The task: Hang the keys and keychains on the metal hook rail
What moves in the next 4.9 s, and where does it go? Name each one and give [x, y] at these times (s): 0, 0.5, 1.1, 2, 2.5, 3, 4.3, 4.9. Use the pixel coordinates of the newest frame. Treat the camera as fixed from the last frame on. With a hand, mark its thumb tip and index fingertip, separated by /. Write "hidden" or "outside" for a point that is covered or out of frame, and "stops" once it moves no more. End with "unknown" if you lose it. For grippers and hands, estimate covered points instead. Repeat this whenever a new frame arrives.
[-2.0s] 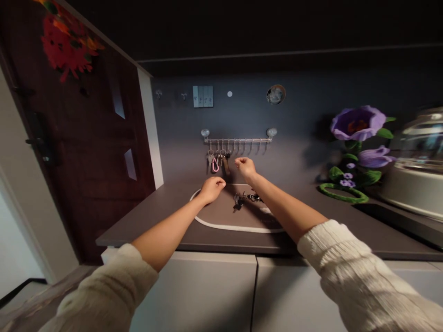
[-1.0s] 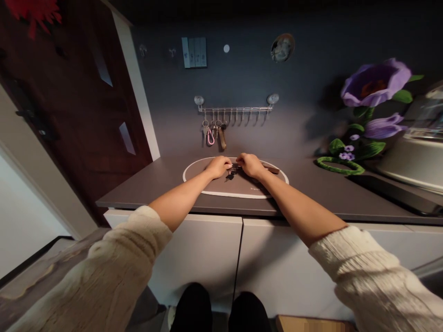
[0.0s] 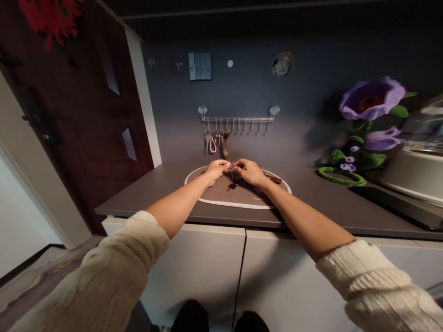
small silver key on a ring: [233, 171] [233, 166] [235, 162] [235, 135] [234, 138] stops
small black-headed key set: [233, 185] [233, 185] [233, 185] [233, 185] [233, 185] [233, 185] [233, 185] [232, 175]
left hand: [230, 164]/[232, 165] [232, 163]/[233, 164] [232, 161]/[232, 167] [232, 168]/[234, 171] [231, 168]/[234, 171] [233, 168]/[233, 171] [235, 180]/[235, 183] [233, 169]/[232, 170]
right hand: [235, 167]/[233, 168] [235, 164]/[235, 166] [239, 157]/[240, 159] [237, 129]/[235, 130] [236, 134]/[233, 135] [238, 138]/[235, 140] [244, 173]/[239, 173] [240, 172]/[235, 168]

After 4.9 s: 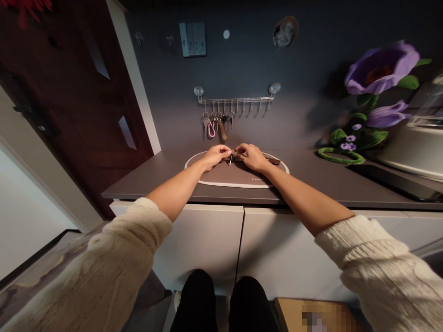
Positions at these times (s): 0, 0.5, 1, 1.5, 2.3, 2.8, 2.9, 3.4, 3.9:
small black-headed key set: [231, 158] [232, 153] [234, 154] [238, 149] [243, 119] [239, 116] [239, 117] [239, 121] [237, 120]
right hand: [239, 155]/[234, 152] [234, 151]/[233, 152] [236, 148]/[235, 151] [242, 144]/[241, 146] [247, 114]/[245, 116] [242, 111]/[239, 111] [241, 112]/[240, 112] [241, 117]/[240, 117] [248, 126]/[247, 127]

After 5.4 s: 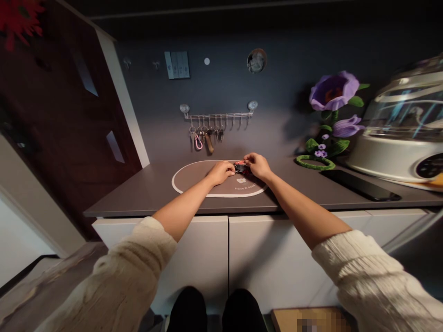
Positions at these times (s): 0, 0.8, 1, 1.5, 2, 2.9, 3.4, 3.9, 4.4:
key with red strap: [243, 171] [243, 171] [243, 171] [241, 171] [239, 166] [238, 138] [237, 137] [234, 136] [231, 130]
key bunch with brown leather strap: [239, 170] [226, 172] [223, 172] [219, 172] [220, 170] [219, 163] [215, 162] stops
left hand: [234, 173]/[235, 174] [217, 169]/[218, 171] [212, 167]/[214, 168] [208, 165]/[211, 167] [211, 162]/[213, 164] [212, 149]/[213, 150] [208, 148]/[210, 149] stops
right hand: [246, 161]/[243, 160] [248, 160]/[246, 160] [244, 163]/[244, 164] [241, 171]/[244, 173] [240, 153]/[243, 159] [240, 124]/[241, 132] [238, 122]/[240, 126] [234, 130]/[234, 126] [230, 125]/[234, 124]

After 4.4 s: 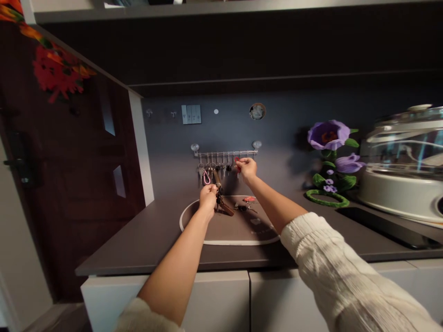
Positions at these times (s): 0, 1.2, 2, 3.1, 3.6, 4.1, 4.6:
key bunch with brown leather strap: [222, 201] [223, 200] [221, 197] [238, 187] [241, 173] [240, 173] [240, 177]
left hand: [218, 184]/[217, 187] [219, 183]/[219, 185] [220, 183]/[220, 184] [224, 191]/[228, 194] stops
right hand: [236, 162]/[240, 161] [235, 175]/[239, 170] [223, 188]/[225, 188] [241, 172]/[242, 174] [244, 161]/[245, 163] [243, 161]/[242, 163] [242, 164]/[243, 167]

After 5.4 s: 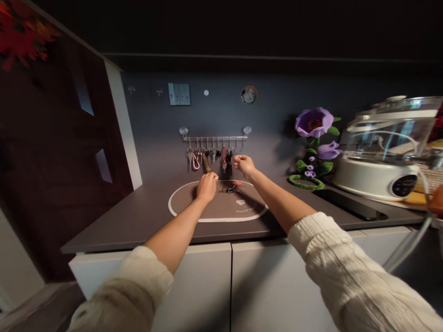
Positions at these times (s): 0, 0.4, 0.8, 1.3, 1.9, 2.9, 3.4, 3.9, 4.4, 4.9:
dark keys with metal clasp: [230, 189] [230, 189] [230, 189] [228, 186] [227, 185] [225, 183] [230, 178] [241, 170] [242, 153] [239, 154]
left hand: [216, 177]/[218, 179] [221, 184]/[222, 183] [222, 185]/[223, 185] [224, 183]/[226, 184] [225, 179]/[226, 182] [222, 176]/[223, 178] [223, 180]/[224, 183] [223, 182]/[224, 187] stops
right hand: [234, 158]/[235, 159] [233, 180]/[235, 179] [235, 190]/[235, 187] [231, 182]/[231, 182] [227, 177]/[227, 175] [226, 179]/[229, 179] [232, 173]/[235, 174] [242, 162]/[245, 164] [242, 149]/[244, 148] [238, 148]/[240, 147]

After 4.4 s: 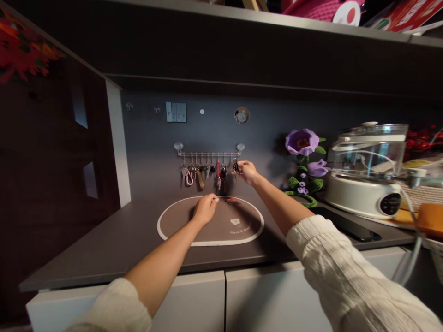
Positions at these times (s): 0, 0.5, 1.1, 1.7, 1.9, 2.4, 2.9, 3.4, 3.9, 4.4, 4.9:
small key with orange-red tag: [232, 200] [232, 200] [232, 200] [232, 200] [232, 200] [232, 200] [229, 201] [231, 198] [235, 191] [241, 176] [241, 166]
right hand: [236, 165]/[238, 165] [232, 164]/[233, 163] [233, 170]/[233, 169] [234, 178]/[236, 180] [231, 190]/[233, 190] [228, 201]/[228, 201] [229, 199]/[229, 201] [231, 191]/[232, 192] [235, 184]/[237, 186] [243, 170]/[243, 170] [241, 162]/[241, 162]

